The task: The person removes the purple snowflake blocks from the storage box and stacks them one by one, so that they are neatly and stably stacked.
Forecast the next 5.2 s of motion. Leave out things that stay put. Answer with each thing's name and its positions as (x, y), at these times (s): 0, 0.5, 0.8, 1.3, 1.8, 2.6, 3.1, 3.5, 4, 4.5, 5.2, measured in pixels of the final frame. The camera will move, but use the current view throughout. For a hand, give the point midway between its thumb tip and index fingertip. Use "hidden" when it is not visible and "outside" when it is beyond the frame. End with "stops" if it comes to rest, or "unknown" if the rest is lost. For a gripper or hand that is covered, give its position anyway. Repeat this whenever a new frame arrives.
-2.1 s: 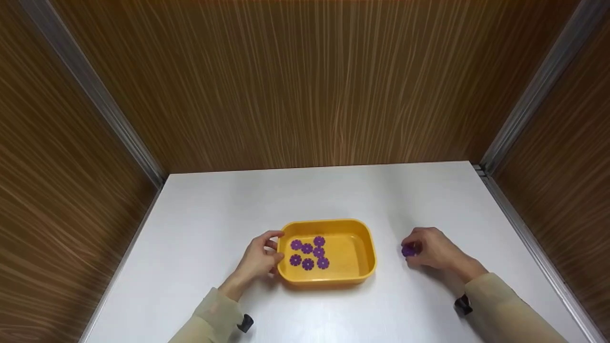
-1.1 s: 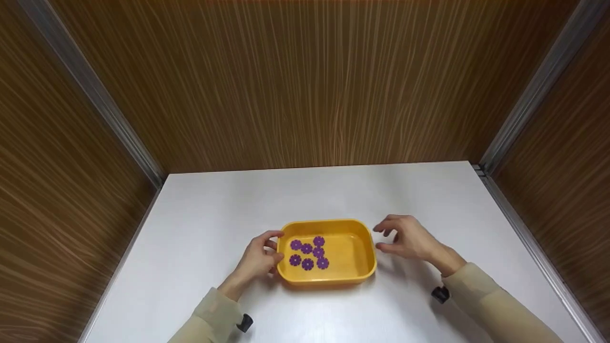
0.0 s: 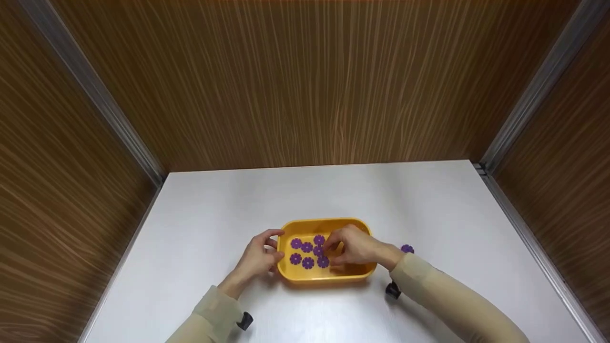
purple snowflake block: (323, 262) (323, 262) (323, 263) (324, 265) (327, 261) (343, 248) (359, 242) (375, 241) (394, 242) (405, 245) (407, 248)
right hand: (332, 256) (325, 260) (326, 262) (326, 265) (331, 260) (349, 248) (364, 241) (379, 241) (399, 242) (410, 244) (413, 249)

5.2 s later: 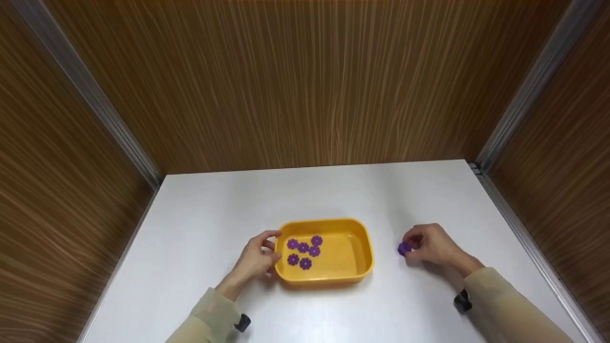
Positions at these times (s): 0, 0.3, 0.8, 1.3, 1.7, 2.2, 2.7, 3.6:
right hand: (410, 248) (410, 249) (410, 250) (409, 248) (399, 237) (371, 233) (348, 238) (322, 243)

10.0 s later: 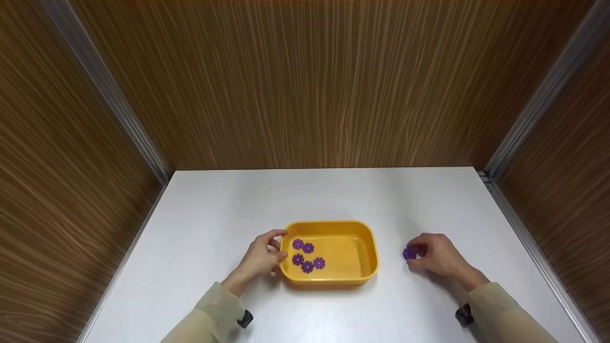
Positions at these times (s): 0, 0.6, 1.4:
right hand: (412, 253) (403, 244) (344, 248)

